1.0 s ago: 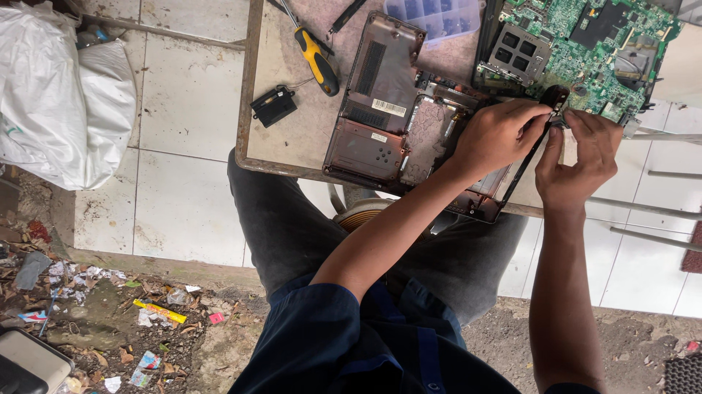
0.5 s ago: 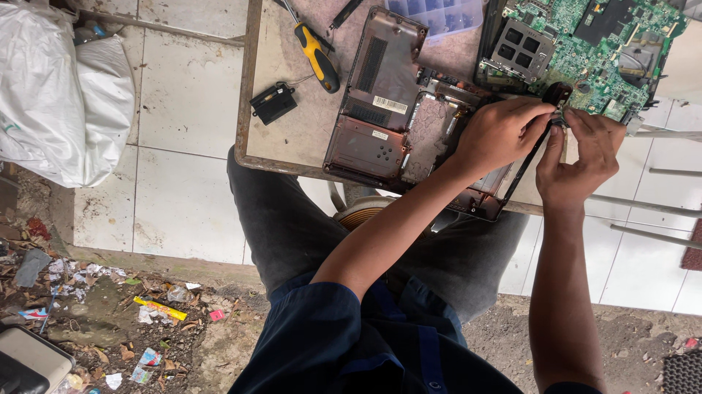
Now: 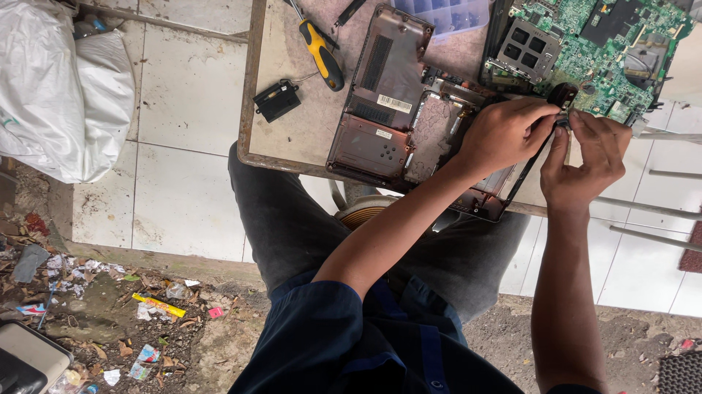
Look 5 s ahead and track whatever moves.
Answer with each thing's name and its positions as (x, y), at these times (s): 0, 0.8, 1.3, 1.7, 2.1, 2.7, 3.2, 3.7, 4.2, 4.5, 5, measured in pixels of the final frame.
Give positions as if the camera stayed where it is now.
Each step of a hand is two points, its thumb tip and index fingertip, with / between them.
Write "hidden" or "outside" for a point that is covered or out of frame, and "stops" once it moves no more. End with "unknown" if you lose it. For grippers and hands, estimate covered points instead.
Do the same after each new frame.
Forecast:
small connector circuit board: (562, 119) (562, 120) (564, 120) (564, 121) (564, 121) (561, 119) (564, 119) (568, 110) (569, 106) (567, 110) (565, 113)
right hand: (566, 124)/(568, 114) (564, 125)/(569, 116) (566, 125)/(571, 115) (565, 125)/(571, 116) (565, 126)/(570, 115) (561, 128)/(565, 119) (564, 124)/(570, 113) (574, 118)/(576, 105) (582, 107)/(579, 95) (580, 109)/(575, 97) (575, 116)/(573, 103)

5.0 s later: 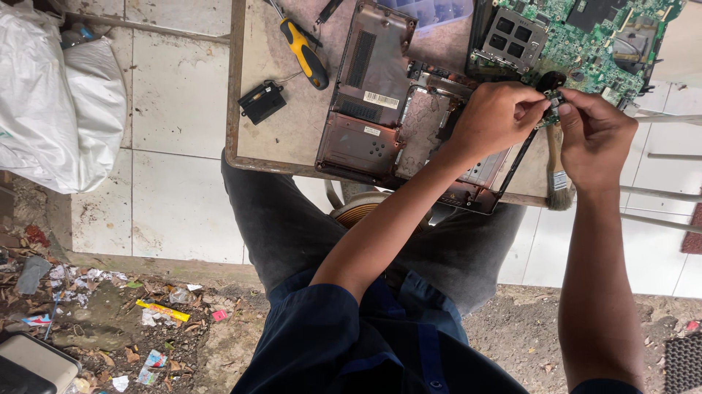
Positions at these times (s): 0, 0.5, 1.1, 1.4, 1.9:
left hand: (547, 105)/(547, 105) (543, 102)/(547, 102) (539, 110)/(553, 91) (541, 107)/(557, 90) (524, 119)/(528, 114)
right hand: (564, 103)/(561, 91) (565, 101)/(561, 89) (563, 116)/(566, 97) (563, 109)/(565, 98) (559, 102)/(556, 104)

